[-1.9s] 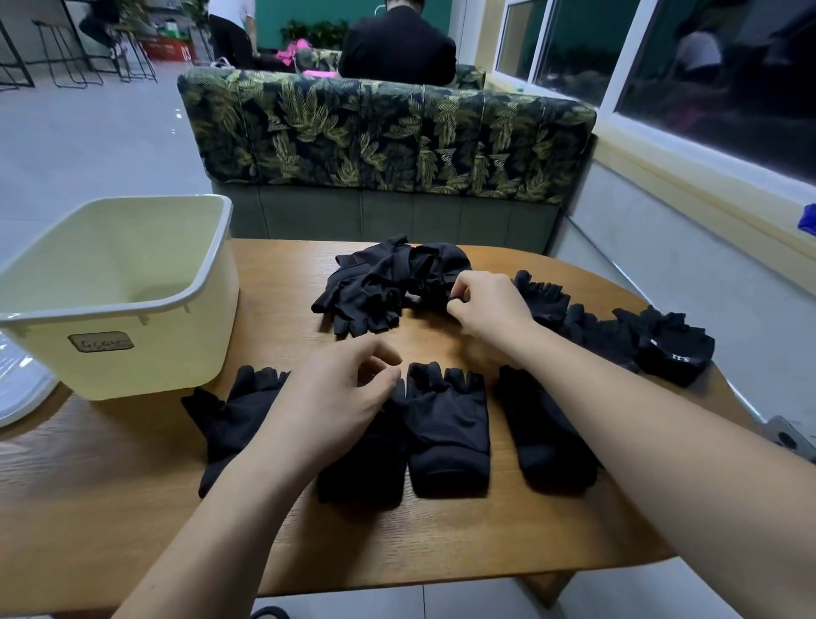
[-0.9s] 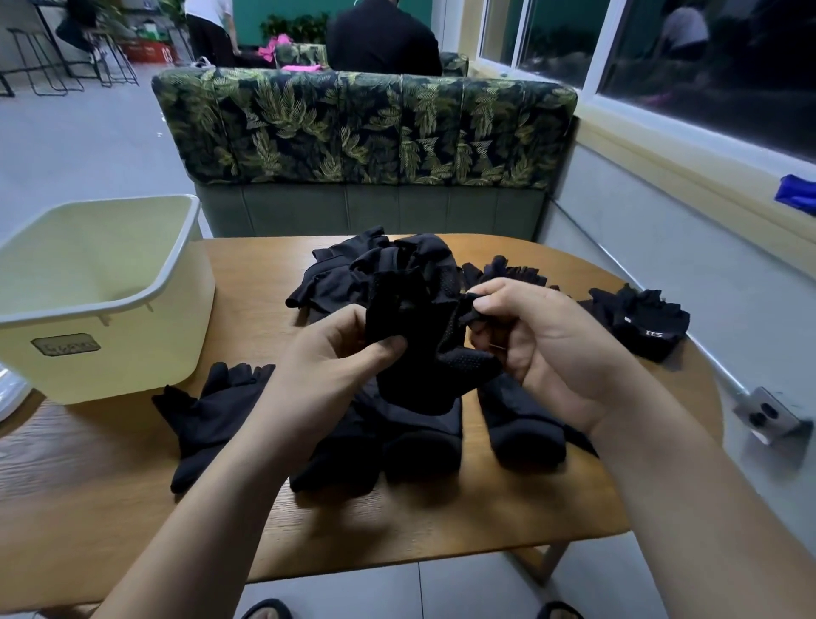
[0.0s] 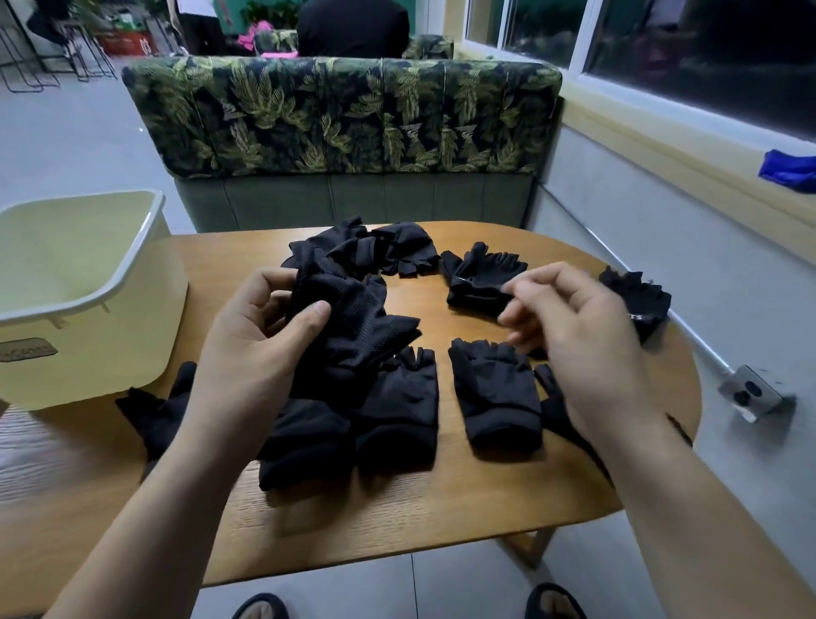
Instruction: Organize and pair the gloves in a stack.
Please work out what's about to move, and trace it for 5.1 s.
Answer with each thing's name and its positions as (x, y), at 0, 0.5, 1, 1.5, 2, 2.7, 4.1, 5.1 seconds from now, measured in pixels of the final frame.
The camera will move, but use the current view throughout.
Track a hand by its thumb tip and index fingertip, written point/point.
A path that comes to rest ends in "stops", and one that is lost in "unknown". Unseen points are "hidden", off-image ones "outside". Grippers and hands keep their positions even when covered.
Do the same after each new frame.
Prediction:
black fingerless 5.11 glove: (344, 329) (418, 357) (518, 352) (517, 371) (500, 376) (493, 377) (504, 373) (488, 382)
left hand: (324, 306)/(321, 292) (423, 349)/(443, 320) (472, 409)/(492, 343) (473, 388)/(496, 372) (445, 376)/(472, 345) (470, 377)/(459, 361) (435, 376)/(449, 362) (479, 395)/(450, 378)
right hand: (525, 289)/(511, 298) (439, 320)/(403, 324) (521, 333)/(491, 331) (525, 355)/(532, 313) (506, 384)/(507, 334) (466, 427)/(498, 388) (511, 424)/(481, 406) (486, 389)/(488, 405)

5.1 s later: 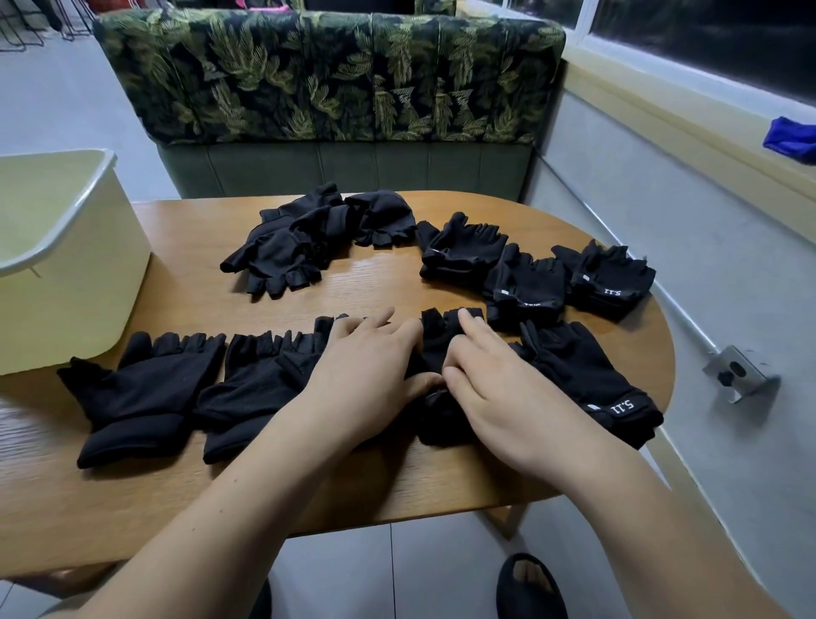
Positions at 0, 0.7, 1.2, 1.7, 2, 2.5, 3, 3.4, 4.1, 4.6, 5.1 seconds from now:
black fingerless 5.11 glove: (444, 357) (420, 378) stops
black fingerless 5.11 glove: (380, 218) (380, 218) (380, 218) (383, 218) (379, 219) (392, 191) (387, 313) (356, 343) (353, 293) (346, 290) (350, 297)
left hand: (440, 370)/(412, 353) (406, 346)/(393, 312) (292, 311)/(284, 310) (277, 310)/(272, 310) (276, 306)/(271, 308) (272, 293)/(269, 297) (285, 269)/(287, 241) (313, 306)/(321, 294) (317, 314)/(314, 284) (315, 294)/(310, 245) (297, 282)/(301, 254)
right hand: (443, 364)/(445, 381) (439, 321)/(442, 289) (348, 228)/(349, 237) (366, 216)/(391, 208) (361, 215)/(380, 219) (391, 170)/(386, 179) (384, 279)/(349, 288) (373, 317)/(367, 323) (416, 291)/(410, 297) (407, 262)/(354, 269) (301, 385)/(326, 273)

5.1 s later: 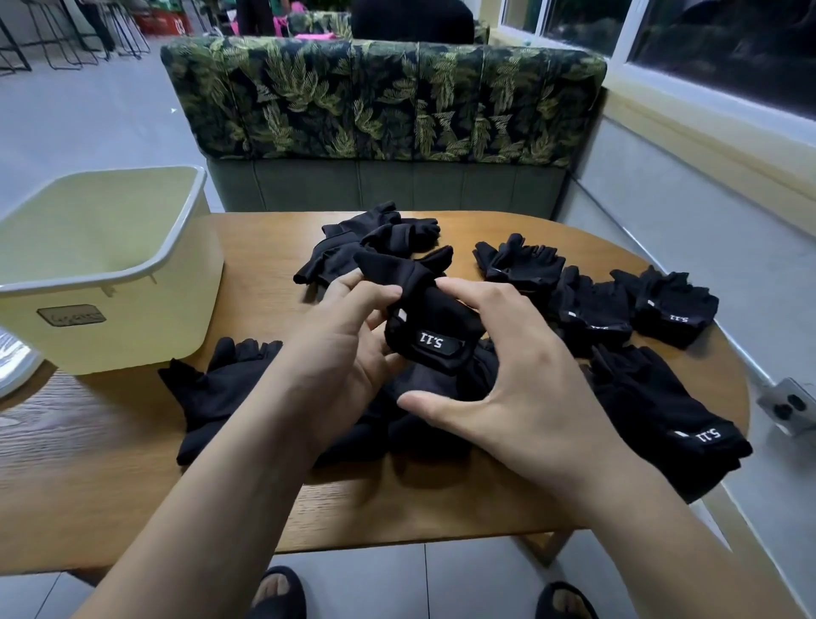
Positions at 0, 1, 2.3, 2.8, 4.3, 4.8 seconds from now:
black fingerless 5.11 glove: (425, 313) (421, 378) (430, 397) (427, 379) (424, 314) (424, 314)
left hand: (401, 298)/(392, 271) (368, 368)/(374, 360) (366, 375)/(371, 365) (368, 355)/(388, 357) (346, 349)/(361, 353) (331, 338)/(339, 341)
right hand: (412, 396)/(437, 291) (482, 392)/(433, 387) (496, 408)/(462, 418) (408, 430)/(386, 380) (364, 255)/(392, 266) (395, 214)/(400, 226)

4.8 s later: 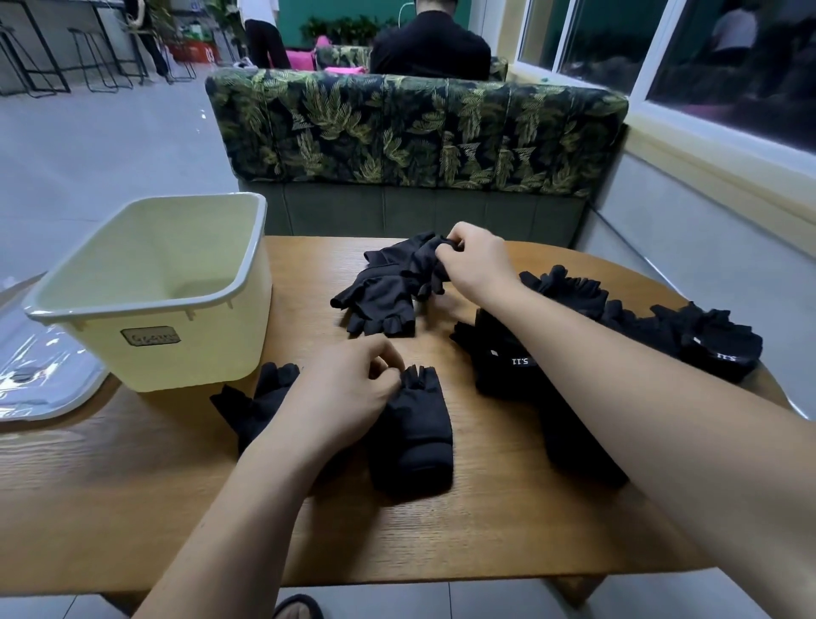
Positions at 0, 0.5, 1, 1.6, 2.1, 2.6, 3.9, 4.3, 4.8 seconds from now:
black fingerless 5.11 glove: (411, 265) (513, 339) (513, 377) (455, 363) (382, 367) (390, 383) (398, 428) (395, 429) (407, 427)
left hand: (394, 366)/(401, 370) (406, 322)/(409, 333) (435, 341)/(439, 331) (421, 332)/(421, 325) (374, 337)/(372, 323) (397, 407)/(411, 379) (354, 406)/(346, 412) (339, 421)/(342, 410) (404, 432)/(395, 412)
right hand: (448, 246)/(451, 257) (514, 289)/(514, 301) (540, 341)/(535, 349) (429, 426)/(404, 418) (450, 324)/(409, 381) (443, 312)/(384, 333) (424, 387)/(406, 369) (426, 400)/(427, 358) (433, 386)/(435, 347)

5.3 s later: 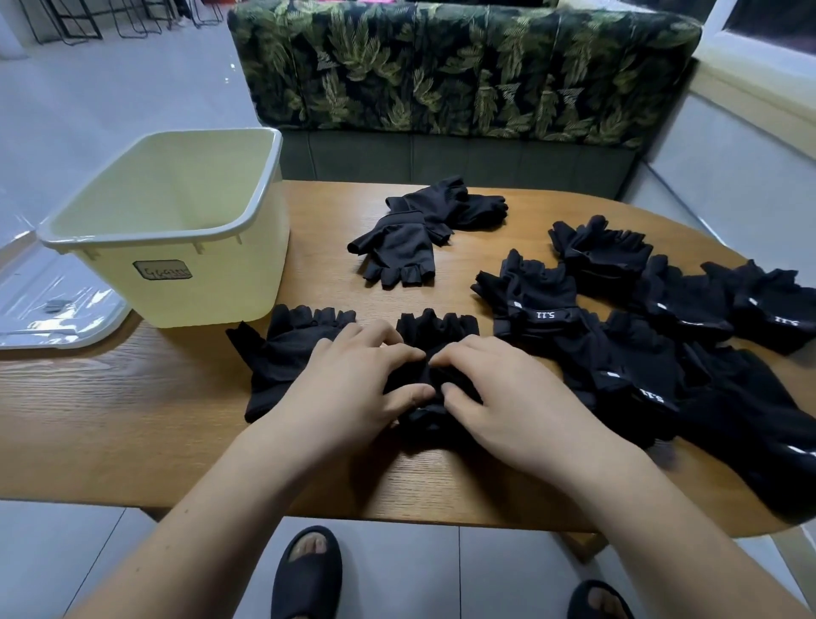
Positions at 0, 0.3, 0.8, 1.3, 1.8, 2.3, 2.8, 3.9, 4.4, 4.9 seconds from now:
black fingerless 5.11 glove: (431, 364) (495, 390) (540, 389) stops
black fingerless glove: (433, 428) (529, 457) hidden hidden hidden hidden hidden hidden hidden hidden
black fingerless 5.11 glove: (395, 251) (395, 251) (395, 251) (395, 251) (401, 257) (425, 298) (469, 340) (519, 293) (428, 260) (395, 276)
black fingerless glove: (283, 354) (283, 354) (283, 354) (283, 354) (283, 354) (283, 354) (283, 354) (404, 392) (332, 481) (332, 481)
left hand: (436, 380)/(430, 341) (499, 399)/(487, 356) (470, 327)/(473, 324) (386, 226)/(372, 215) (384, 238)/(379, 233) (404, 251)/(420, 236) (427, 304)/(441, 269) (426, 392)/(428, 339) (353, 215)/(357, 205) (375, 267)/(367, 251)
right hand: (442, 378)/(429, 361) (511, 359)/(484, 346) (525, 338)/(504, 327) (516, 330)/(498, 320) (511, 322)/(495, 311) (493, 297)/(484, 292) (509, 294)/(481, 288) (559, 265)/(540, 250) (442, 229)/(424, 223) (419, 256)/(404, 249)

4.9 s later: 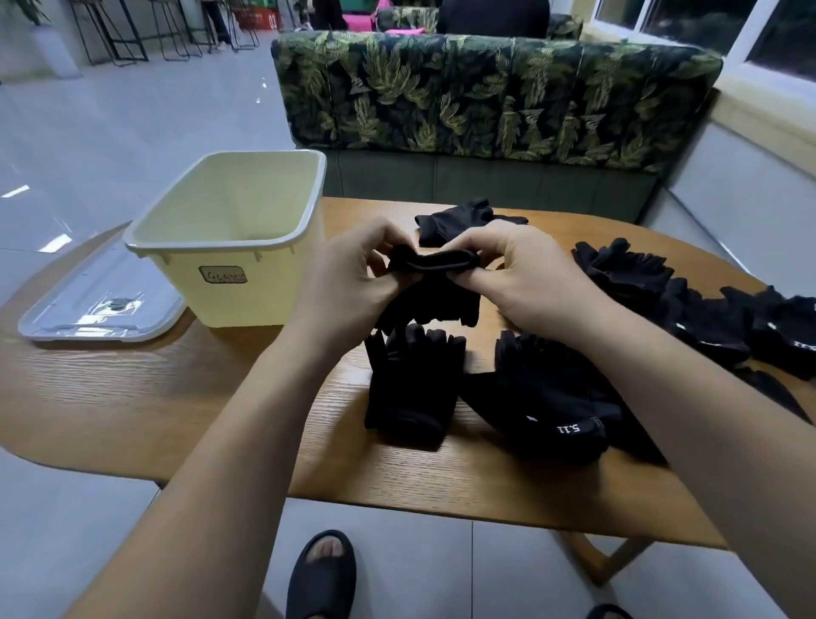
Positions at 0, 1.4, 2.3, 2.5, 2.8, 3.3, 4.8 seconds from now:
black fingerless 5.11 glove: (430, 287) (413, 369) (411, 371) (412, 372) (411, 373) (408, 373) (407, 378)
left hand: (413, 278)/(408, 264) (368, 361)/(379, 316) (357, 372)/(376, 329) (367, 368)/(378, 326) (360, 368)/(370, 329) (367, 379)/(376, 341) (393, 317)/(384, 315)
right hand: (454, 270)/(441, 263) (443, 392)/(442, 384) (439, 395)/(404, 371) (443, 396)/(413, 374) (447, 399)/(416, 378) (407, 417)/(405, 388) (444, 243)/(440, 254)

